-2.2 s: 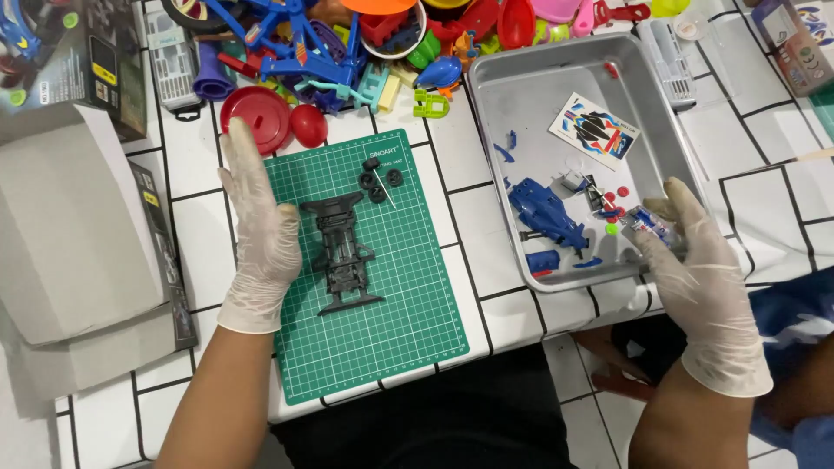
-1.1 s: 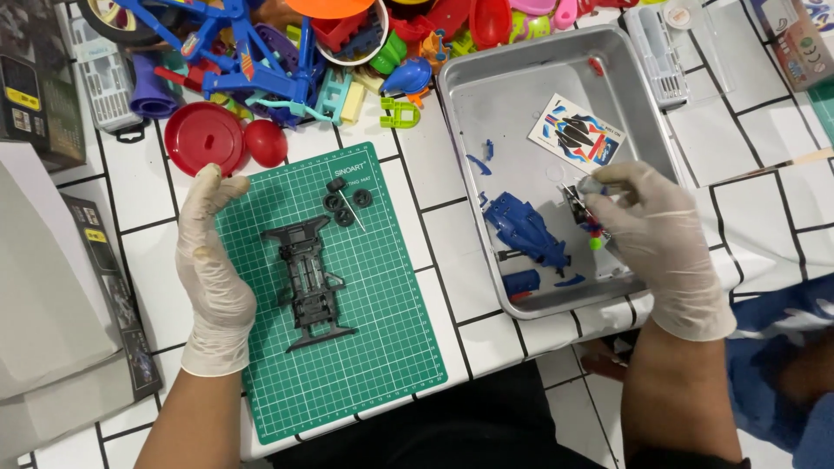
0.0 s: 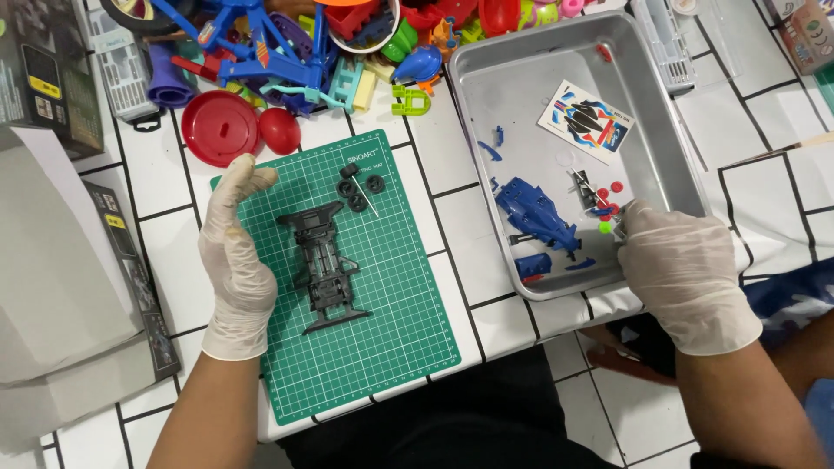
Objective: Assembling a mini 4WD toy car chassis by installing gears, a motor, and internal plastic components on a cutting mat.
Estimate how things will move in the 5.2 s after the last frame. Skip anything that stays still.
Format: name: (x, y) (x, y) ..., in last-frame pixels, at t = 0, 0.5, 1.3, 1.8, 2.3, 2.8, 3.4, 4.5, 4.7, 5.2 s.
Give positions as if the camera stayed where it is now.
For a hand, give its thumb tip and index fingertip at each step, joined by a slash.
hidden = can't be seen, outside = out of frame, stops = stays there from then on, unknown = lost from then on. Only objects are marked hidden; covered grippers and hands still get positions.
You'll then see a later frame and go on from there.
small silver motor with blue end cap: (542, 251) (445, 270) (381, 246) (371, 265) (365, 255) (370, 256) stops
left hand: (231, 227)/(245, 163) (317, 233)/(319, 199) (342, 248)/(330, 214) (349, 269)/(355, 253) (346, 252)/(347, 236) (359, 250)/(352, 244) (384, 272)/(366, 252) (383, 268)/(368, 255) stops
right hand: (638, 245)/(641, 239) (436, 286)/(426, 265) (377, 262)/(367, 226) (386, 244)/(376, 249) (362, 268)/(360, 239) (365, 267)/(358, 243) (367, 273)/(358, 250) (356, 255)/(359, 252) (359, 256)/(361, 253) (364, 255)/(366, 255)

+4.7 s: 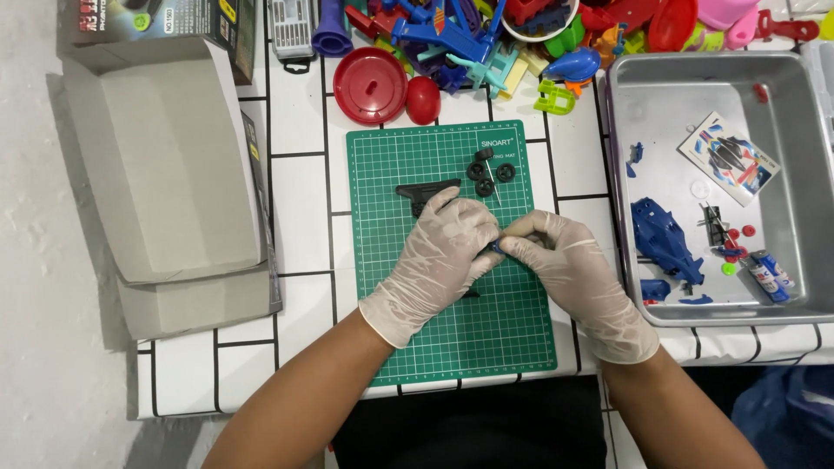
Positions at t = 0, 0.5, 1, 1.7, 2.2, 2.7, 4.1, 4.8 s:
small silver motor with blue end cap: (495, 245) (497, 245) (487, 214) (456, 190) (450, 183) (452, 185) (493, 178) (502, 234)
left hand: (502, 255)/(491, 241) (505, 252)/(492, 244) (512, 233)/(498, 218) (477, 203)/(477, 186) (465, 188)/(467, 180) (468, 192)/(466, 179) (436, 171)/(441, 141) (403, 153)/(411, 131)
right hand: (490, 239)/(492, 237) (492, 239)/(494, 239) (537, 212)/(520, 197) (458, 201)/(473, 185) (461, 204)/(480, 184) (460, 197)/(475, 177) (489, 192)/(500, 169) (557, 256)/(572, 232)

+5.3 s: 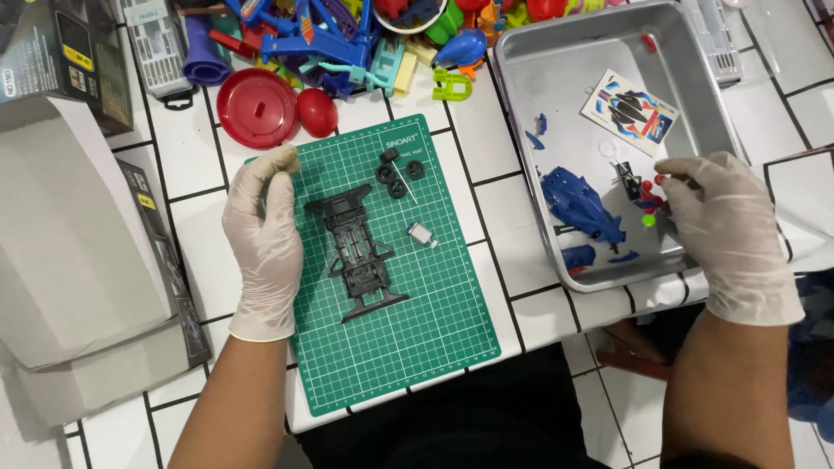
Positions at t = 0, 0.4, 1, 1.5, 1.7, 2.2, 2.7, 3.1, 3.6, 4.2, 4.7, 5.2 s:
L-shaped metal contact strip: hidden hidden (653, 171) (515, 223) (432, 231) (354, 228) (354, 249) (358, 245) (367, 253) hidden hidden hidden
left hand: (282, 177)/(289, 153) (278, 177)/(285, 153) (275, 179)/(282, 157) (414, 248)/(400, 210) (421, 265)/(410, 231) (339, 234)/(339, 215) (344, 232)/(347, 219) (331, 238)/(349, 228) (318, 236)/(324, 227) (351, 287)/(345, 211) (352, 280)/(344, 212) (347, 280)/(340, 212)
right hand: (673, 185)/(660, 167) (623, 187)/(634, 179) (665, 171)/(664, 170) (531, 218)/(528, 220) (438, 234)/(441, 240) (350, 236)/(344, 227) (343, 243)/(334, 243) (351, 234)/(342, 236) (356, 246)/(355, 248) (369, 269)/(367, 268) (369, 261)/(370, 260) (364, 268)/(361, 264)

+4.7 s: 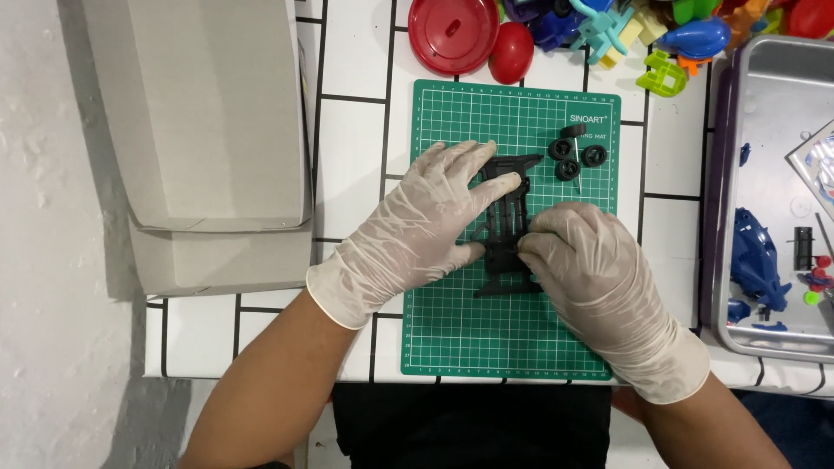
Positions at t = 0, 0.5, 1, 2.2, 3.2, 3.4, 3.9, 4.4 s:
blue toy car body shell: (757, 261) (757, 261) (757, 261) (757, 261) (757, 261) (757, 261) outside (811, 213)
black rectangular plastic cover: (803, 249) (803, 249) (803, 249) (803, 249) (803, 249) (803, 249) (803, 249) (808, 268)
left hand: (480, 250)/(515, 178) (481, 250)/(524, 178) (482, 249)/(527, 181) (481, 249)/(533, 168) (482, 172)/(480, 149) (479, 164)/(473, 111) (487, 165)/(478, 103) (482, 178)/(419, 63)
right hand: (526, 241)/(529, 240) (518, 246)/(519, 241) (522, 257)/(521, 257) (569, 198)/(568, 197) (811, 261)/(799, 230) (764, 290)/(789, 237) outside (817, 279)/(813, 264)

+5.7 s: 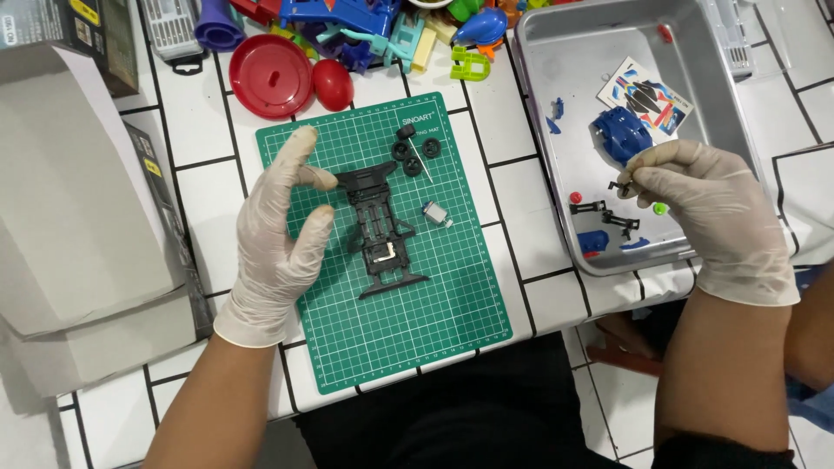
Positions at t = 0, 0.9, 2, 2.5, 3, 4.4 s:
black rectangular plastic cover: (628, 185) (606, 207) (624, 205) (633, 167) hidden hidden
left hand: (325, 207)/(303, 136) (606, 225)/(613, 192) (632, 215)/(641, 203) (635, 170)/(643, 160) (599, 154)/(604, 150) (405, 192)/(412, 176)
right hand: (634, 174)/(629, 169) (632, 207)/(644, 198) (639, 209)/(636, 203) (662, 187)/(654, 165) (594, 210)/(587, 195) (412, 187)/(400, 175)

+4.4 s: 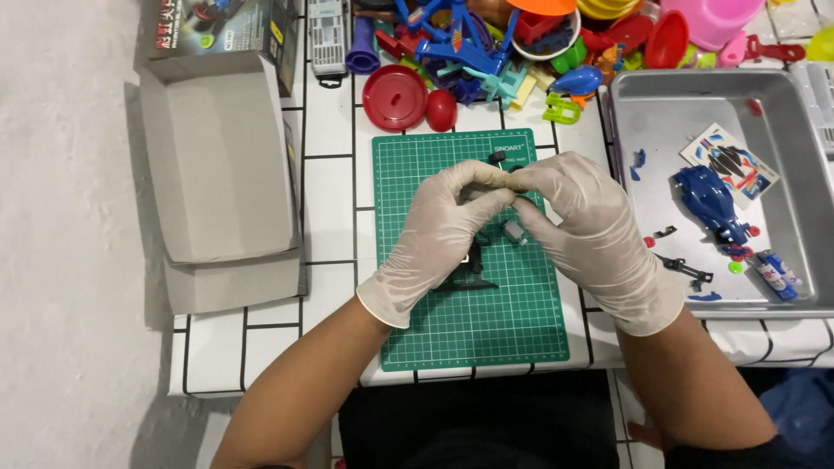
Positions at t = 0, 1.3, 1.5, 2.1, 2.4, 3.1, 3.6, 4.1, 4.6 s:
black toy car chassis: (467, 254) (467, 254) (467, 254) (467, 254) (458, 236) (458, 229) (457, 221) stops
left hand: (514, 194)/(521, 183) (439, 173)/(441, 162) (444, 196)/(445, 184) (442, 202)/(442, 195) (437, 198)/(444, 194) (447, 196)/(445, 190) (445, 180)/(444, 177) (467, 194)/(464, 181) (460, 184)/(458, 169)
right hand: (517, 193)/(513, 179) (473, 181)/(473, 180) (479, 184)/(475, 173) (461, 203)/(455, 195) (458, 204)/(457, 200) (457, 195)/(458, 196) (464, 185)/(469, 160) (468, 187)/(473, 180) (456, 191)/(461, 157)

